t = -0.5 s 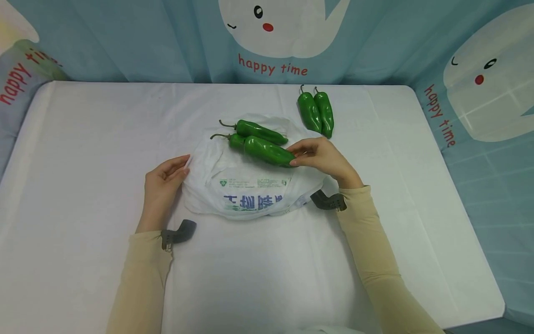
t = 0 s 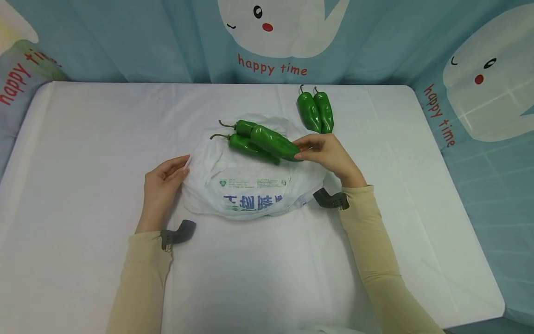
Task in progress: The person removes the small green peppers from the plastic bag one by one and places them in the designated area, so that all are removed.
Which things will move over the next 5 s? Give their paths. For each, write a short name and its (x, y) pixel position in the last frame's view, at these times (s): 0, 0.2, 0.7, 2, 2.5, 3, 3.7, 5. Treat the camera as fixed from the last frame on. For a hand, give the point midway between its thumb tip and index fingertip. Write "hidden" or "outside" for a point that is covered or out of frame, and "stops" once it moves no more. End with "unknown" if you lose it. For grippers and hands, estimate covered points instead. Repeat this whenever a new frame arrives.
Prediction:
green pepper: (274, 142) (276, 140) (284, 131) (325, 104) (337, 103) (346, 110) (341, 118) (339, 114)
right hand: (290, 151) (292, 148) (299, 142) (330, 120) (340, 118) (346, 122) (343, 128) (341, 130)

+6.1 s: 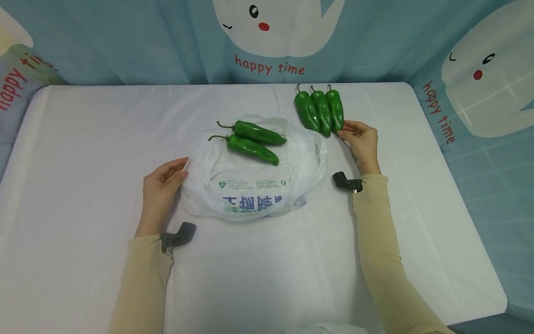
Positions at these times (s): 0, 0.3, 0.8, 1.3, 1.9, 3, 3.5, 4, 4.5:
right hand: (338, 126) (337, 126) (335, 126) (337, 125) (341, 118) (300, 125) (278, 138) (269, 147) (265, 151)

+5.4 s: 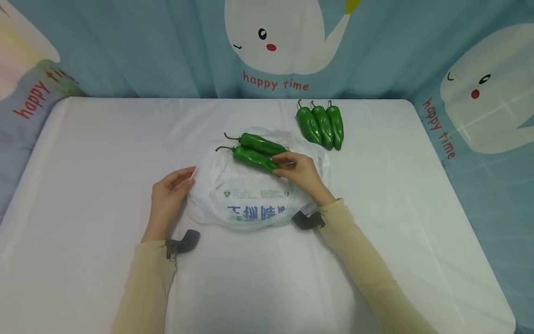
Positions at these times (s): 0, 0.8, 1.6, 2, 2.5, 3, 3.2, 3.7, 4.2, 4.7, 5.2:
slender green pepper: (256, 160) (256, 160) (251, 164) (252, 165) (253, 165) (253, 163) (253, 163) (253, 164) (255, 158) (264, 146) (277, 132)
right hand: (268, 166) (267, 168) (264, 170) (266, 170) (267, 166) (263, 169) (262, 171) (263, 172) (266, 168) (276, 157) (289, 146)

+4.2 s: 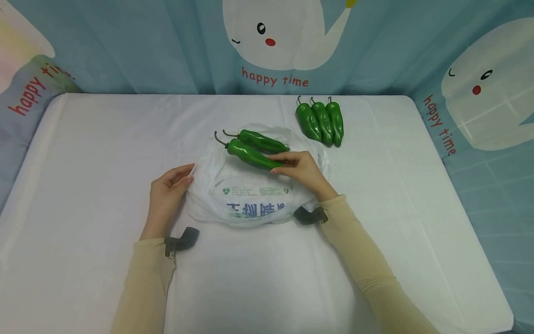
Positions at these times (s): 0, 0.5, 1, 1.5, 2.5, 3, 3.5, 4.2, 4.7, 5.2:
slender green pepper: (254, 155) (264, 143) (276, 129) (292, 119) (326, 113) (346, 109) (352, 118) (350, 127) stops
right hand: (265, 166) (275, 154) (288, 144) (301, 135) (331, 127) (347, 127) (354, 131) (351, 137) stops

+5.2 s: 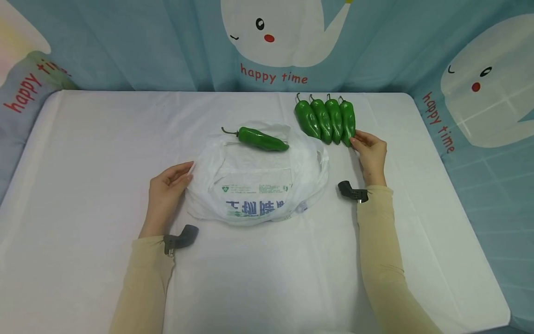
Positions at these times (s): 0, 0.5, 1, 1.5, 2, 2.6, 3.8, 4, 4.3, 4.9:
right hand: (350, 134) (351, 133) (356, 132) (353, 125) (320, 125) (287, 137) (274, 153) stops

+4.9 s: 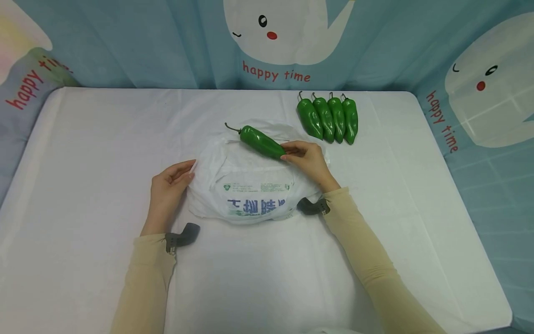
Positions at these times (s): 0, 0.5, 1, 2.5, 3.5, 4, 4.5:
green pepper: (263, 143) (264, 139) (271, 130) (309, 110) (341, 107) (353, 105) (371, 113)
right hand: (277, 152) (279, 149) (285, 143) (317, 127) (345, 122) (355, 122) (371, 128)

